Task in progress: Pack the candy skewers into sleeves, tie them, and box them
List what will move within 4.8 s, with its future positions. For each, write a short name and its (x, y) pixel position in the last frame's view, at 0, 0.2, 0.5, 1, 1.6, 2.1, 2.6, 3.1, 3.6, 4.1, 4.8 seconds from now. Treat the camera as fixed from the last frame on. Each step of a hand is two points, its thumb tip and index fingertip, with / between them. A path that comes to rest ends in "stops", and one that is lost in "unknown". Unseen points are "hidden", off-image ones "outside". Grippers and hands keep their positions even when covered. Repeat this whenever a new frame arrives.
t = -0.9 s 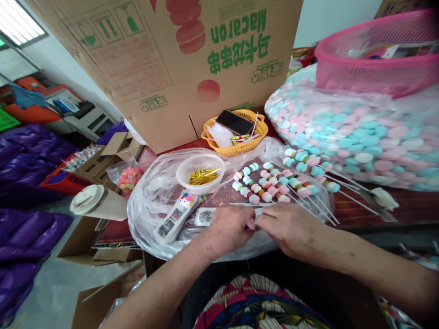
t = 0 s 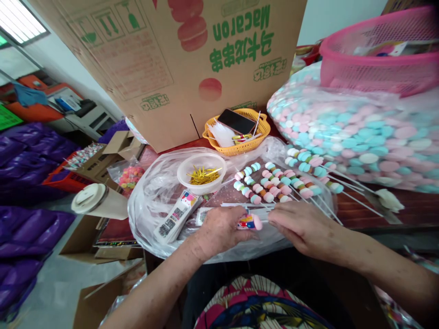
pastel marshmallow skewer: (247, 222) (247, 224) (250, 229) (249, 225) (244, 221) (245, 227) (238, 230) (243, 221) (239, 224) (234, 231) (219, 242)
clear printed candy sleeve: (243, 222) (244, 224) (249, 230) (249, 226) (244, 221) (245, 227) (238, 230) (243, 221) (239, 225) (234, 232) (219, 243)
left hand: (254, 236)/(245, 221) (259, 239)/(250, 223) (270, 244)/(265, 222) (262, 236)/(260, 228) (259, 225)/(259, 218) (253, 221)/(256, 222) (254, 217)/(253, 222) (246, 205)/(245, 213) (246, 219)/(242, 227) (245, 217)/(245, 230) (237, 232)/(234, 240)
right hand: (278, 221)/(274, 230) (278, 228)/(274, 237) (267, 224)/(264, 231) (275, 218)/(273, 229) (266, 216)/(264, 224) (269, 216)/(261, 222) (267, 220)/(252, 222) (263, 203)/(264, 213) (256, 196)/(262, 210) (240, 214)/(244, 225) (238, 221)/(234, 221)

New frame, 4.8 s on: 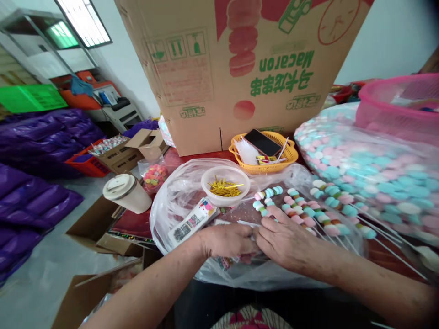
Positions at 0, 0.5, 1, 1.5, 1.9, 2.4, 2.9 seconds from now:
pastel marshmallow skewer: (240, 258) (214, 221) (202, 240) (238, 255) (249, 261) (262, 278) (264, 257)
clear printed candy sleeve: (240, 259) (214, 221) (202, 243) (237, 259) (249, 267) (261, 281) (264, 260)
gold twist tie: hidden hidden hidden (235, 220) (247, 228) (264, 245) (267, 233)
left hand: (262, 252)/(258, 260) (218, 222)/(222, 232) (208, 213)/(209, 221) (244, 232)/(241, 239) (255, 237)/(253, 249) (267, 252)/(264, 239) (271, 231)/(260, 232)
right hand: (262, 241)/(255, 240) (225, 186)/(230, 192) unknown

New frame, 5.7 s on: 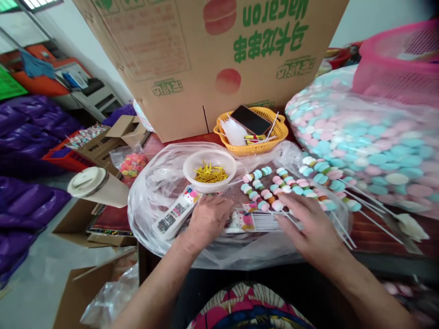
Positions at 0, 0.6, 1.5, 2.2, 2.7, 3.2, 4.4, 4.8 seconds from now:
pastel marshmallow skewer: (269, 197) (269, 197) (269, 197) (284, 198) (283, 210) (295, 182) (273, 230) (282, 236)
clear printed candy sleeve: (237, 220) (249, 230) (250, 228) (236, 215) (239, 215) (240, 217) (254, 232) (260, 240)
pastel marshmallow skewer: (254, 196) (254, 196) (254, 196) (269, 193) (275, 212) stops
left hand: (230, 210)/(235, 209) (250, 230)/(249, 240) (255, 232)/(249, 236) (228, 221)/(236, 216) (230, 220)/(240, 214) (235, 222)/(246, 213) (277, 259)/(262, 243) (294, 277)/(279, 262)
right hand: (274, 213)/(271, 196) (259, 226)/(263, 235) (257, 214)/(269, 233) (306, 213)/(302, 217) (338, 231)/(321, 220) (322, 215)/(314, 224) (332, 227)/(316, 232) (350, 227)/(324, 227)

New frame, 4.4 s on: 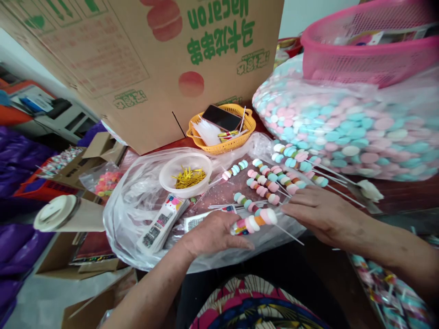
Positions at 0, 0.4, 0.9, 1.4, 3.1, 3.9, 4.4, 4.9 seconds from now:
pastel marshmallow skewer: (252, 223) (257, 228) (256, 228) (250, 219) (243, 227) (240, 233) (215, 258) (236, 259)
clear printed candy sleeve: (237, 228) (238, 236) (248, 235) (234, 221) (237, 233) (237, 234) (214, 261) (238, 261)
left hand: (255, 251)/(244, 238) (261, 266)/(256, 253) (271, 255)/(266, 215) (248, 227)/(248, 192) (250, 270)/(249, 242) (249, 256)/(251, 239) (233, 220)/(236, 238) (234, 230)/(234, 239)
right hand: (295, 210)/(286, 217) (306, 208)/(286, 212) (280, 223)/(268, 227) (296, 220)/(283, 225) (276, 212)/(265, 213) (275, 219)/(256, 226) (249, 211)/(244, 203) (241, 222)/(239, 228)

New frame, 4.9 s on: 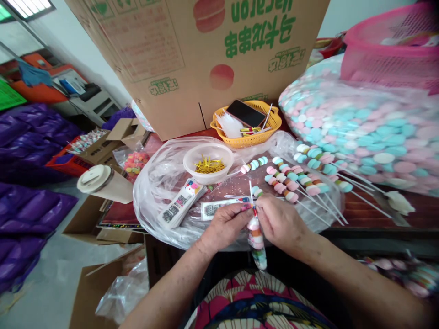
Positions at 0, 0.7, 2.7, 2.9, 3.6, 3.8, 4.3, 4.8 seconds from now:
pastel marshmallow skewer: (257, 238) (238, 205) (188, 213) (190, 218) (209, 205) (214, 202) (209, 208) (202, 217)
clear printed candy sleeve: (257, 240) (238, 206) (188, 215) (190, 220) (209, 206) (214, 204) (209, 210) (202, 219)
gold twist tie: hidden hidden hidden hidden (231, 194) (232, 193) (241, 183) (249, 173)
left hand: (257, 212)/(252, 222) (243, 196)/(241, 200) (189, 192)/(193, 201) (191, 197)/(194, 207) (209, 180)/(215, 187) (220, 184)/(222, 190) (212, 190)/(214, 192) (206, 195)/(206, 201)
right hand: (263, 206)/(260, 212) (243, 206)/(246, 203) (215, 161)/(218, 164) (207, 170)/(209, 165) (229, 199)/(233, 202) (244, 189)/(246, 197) (227, 192)/(225, 196) (223, 193)/(229, 208)

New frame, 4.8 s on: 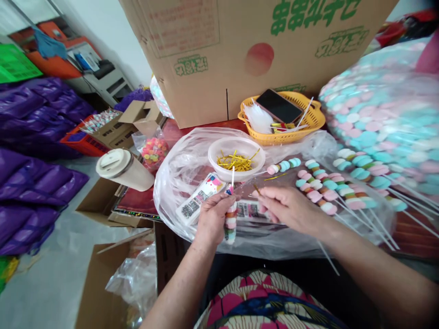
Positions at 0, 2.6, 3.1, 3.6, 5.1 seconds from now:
clear printed candy sleeve: (250, 210) (250, 210) (250, 210) (267, 207) (305, 222)
right hand: (254, 195)/(259, 211) outside unknown

